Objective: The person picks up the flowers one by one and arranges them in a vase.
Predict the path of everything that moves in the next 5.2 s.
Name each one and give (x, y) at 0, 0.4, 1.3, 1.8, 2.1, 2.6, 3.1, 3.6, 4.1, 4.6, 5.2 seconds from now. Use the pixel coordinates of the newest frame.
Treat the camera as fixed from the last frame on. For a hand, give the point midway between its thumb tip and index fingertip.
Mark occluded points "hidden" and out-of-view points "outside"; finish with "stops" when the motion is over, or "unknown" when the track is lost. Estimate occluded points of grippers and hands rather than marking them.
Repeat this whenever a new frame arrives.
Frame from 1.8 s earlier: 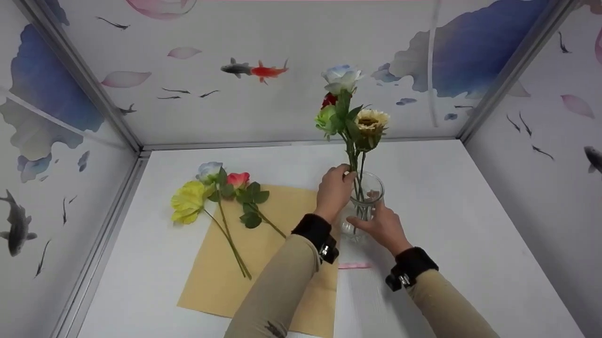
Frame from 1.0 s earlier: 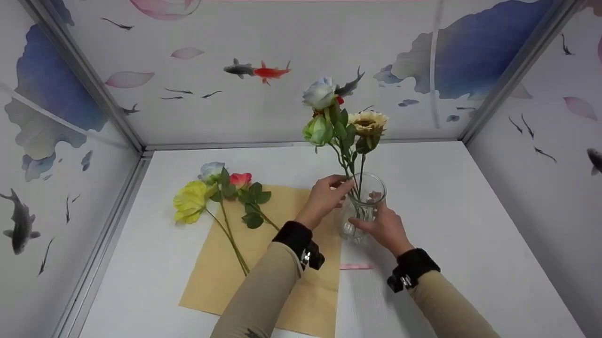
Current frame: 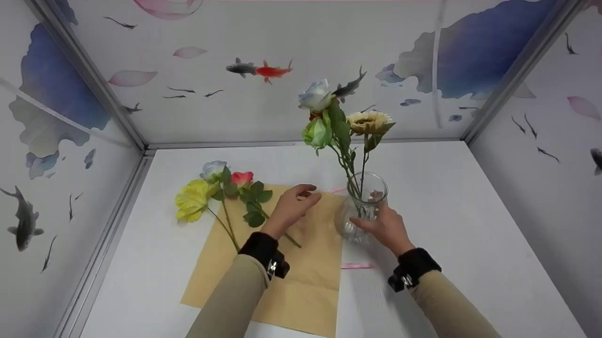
yellow flower: (195, 201) (195, 201) (195, 201) (195, 201) (195, 201) (194, 199) (189, 205) (187, 200) (184, 190) (179, 181) (168, 158)
left hand: (322, 192) (304, 194) (270, 199) (252, 200) (236, 202) (226, 211) (223, 221) (216, 214) (209, 208) (204, 200) (199, 182)

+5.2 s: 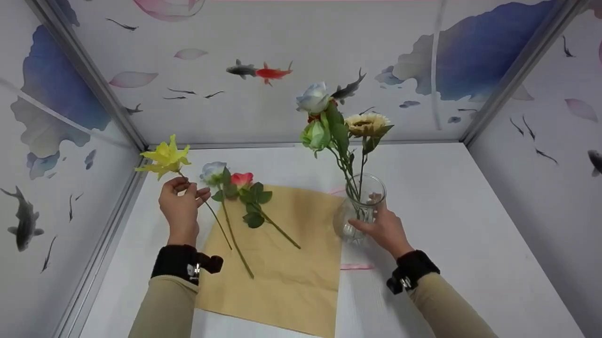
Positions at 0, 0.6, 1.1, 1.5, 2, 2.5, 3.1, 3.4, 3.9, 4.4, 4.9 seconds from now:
yellow flower: (167, 160) (175, 139) (188, 128) (205, 124) (224, 119) (244, 120) (262, 122) (265, 124) (279, 126) (291, 133) (298, 137)
left hand: (199, 183) (212, 165) (231, 155) (246, 152) (266, 149) (287, 149) (306, 147) (307, 146) (314, 146) (323, 154) (328, 165)

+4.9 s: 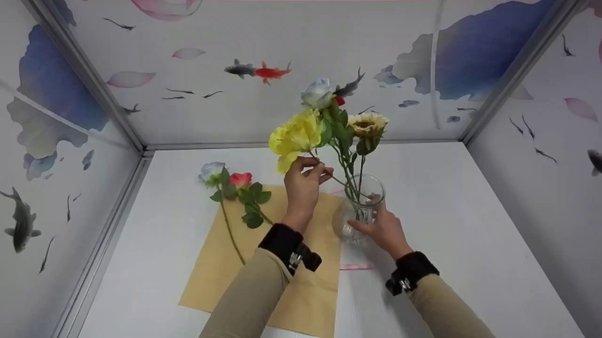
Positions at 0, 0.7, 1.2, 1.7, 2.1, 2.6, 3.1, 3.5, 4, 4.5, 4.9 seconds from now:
yellow flower: (296, 137) (313, 144) (317, 159) (332, 165) stops
left hand: (327, 166) (341, 174) (349, 180) (346, 187) (335, 190) (317, 195) (299, 199) (286, 200) (266, 201) (248, 204) (244, 210)

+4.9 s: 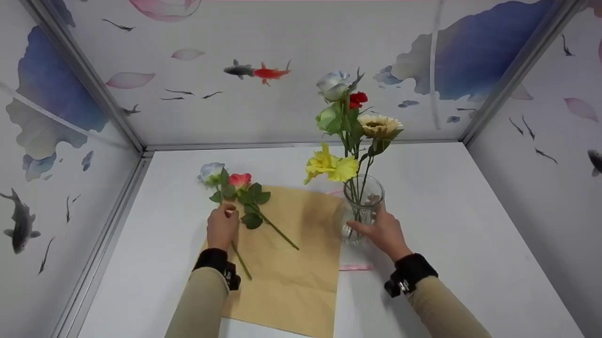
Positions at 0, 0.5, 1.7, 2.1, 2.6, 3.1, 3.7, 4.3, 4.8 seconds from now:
pale blue rose with leafy stem: (213, 176) (212, 177) (194, 185) (189, 185) (183, 179) (171, 175) (176, 152) (190, 130) (204, 118)
left hand: (243, 210) (236, 215) (217, 219) (216, 222) (210, 219) (211, 212) (224, 194) (242, 181) (261, 174)

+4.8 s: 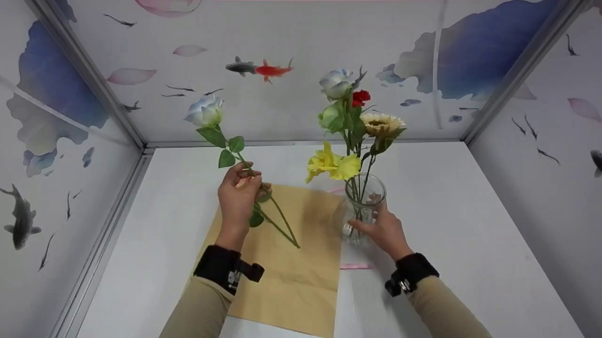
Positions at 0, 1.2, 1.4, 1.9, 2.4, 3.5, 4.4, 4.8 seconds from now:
pale blue rose with leafy stem: (206, 115) (214, 113) (208, 120) (209, 132) (233, 141) (279, 157) (279, 143) (285, 140)
left hand: (263, 172) (297, 164) (297, 161) (301, 158) (313, 163) (344, 177) stops

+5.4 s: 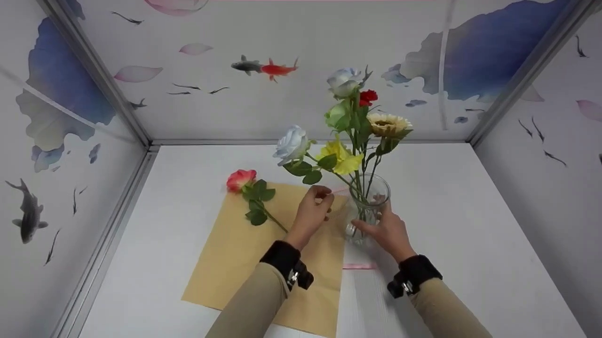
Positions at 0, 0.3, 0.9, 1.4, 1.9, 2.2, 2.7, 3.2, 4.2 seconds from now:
pink-red rose: (254, 192) (254, 192) (254, 192) (254, 192) (250, 194) (246, 194) (241, 193) (231, 192) (226, 169)
brown kraft paper sheet: (259, 250) (259, 250) (259, 250) (259, 250) (259, 250) (273, 255) (272, 253) (266, 247) (266, 245)
left hand: (336, 194) (318, 198) (293, 206) (283, 215) (273, 220) (271, 220) (266, 218) (255, 213) (236, 197)

